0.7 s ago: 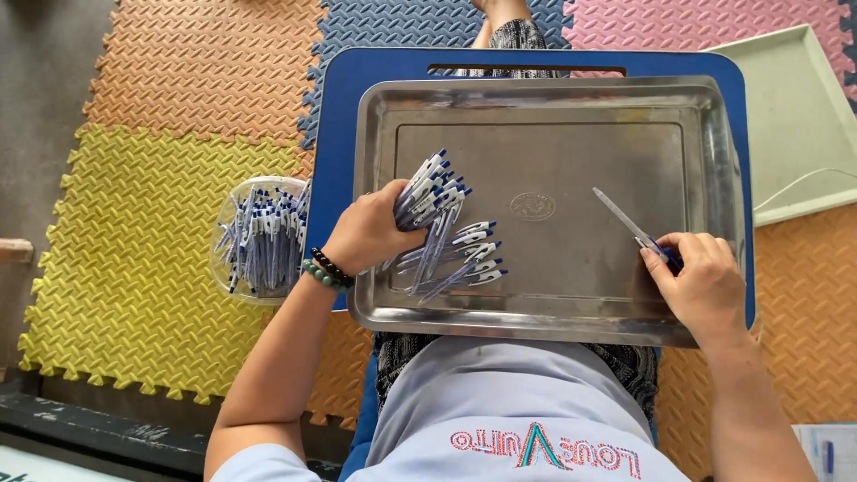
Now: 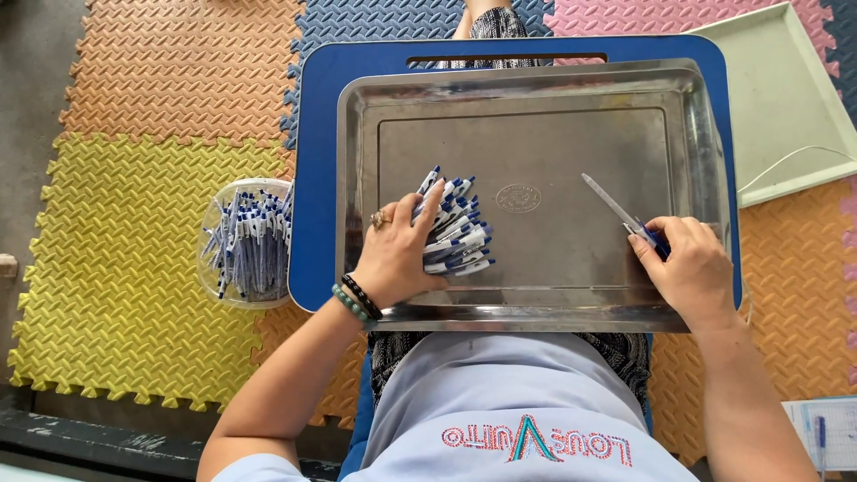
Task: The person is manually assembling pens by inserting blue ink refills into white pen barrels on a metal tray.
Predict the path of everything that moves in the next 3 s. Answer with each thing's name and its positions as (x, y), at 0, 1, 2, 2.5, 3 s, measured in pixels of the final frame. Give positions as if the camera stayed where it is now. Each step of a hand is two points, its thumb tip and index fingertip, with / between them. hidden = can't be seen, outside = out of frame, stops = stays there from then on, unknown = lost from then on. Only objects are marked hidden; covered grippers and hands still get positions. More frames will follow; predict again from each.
left hand: (445, 287)/(440, 184) (459, 284)/(445, 202) (460, 307)/(454, 206) (467, 303)/(453, 197) (458, 274)/(444, 187)
right hand: (637, 239)/(654, 229) (638, 237)/(656, 229) (440, 255)/(448, 189) (666, 240)/(670, 217) (672, 238)/(682, 226)

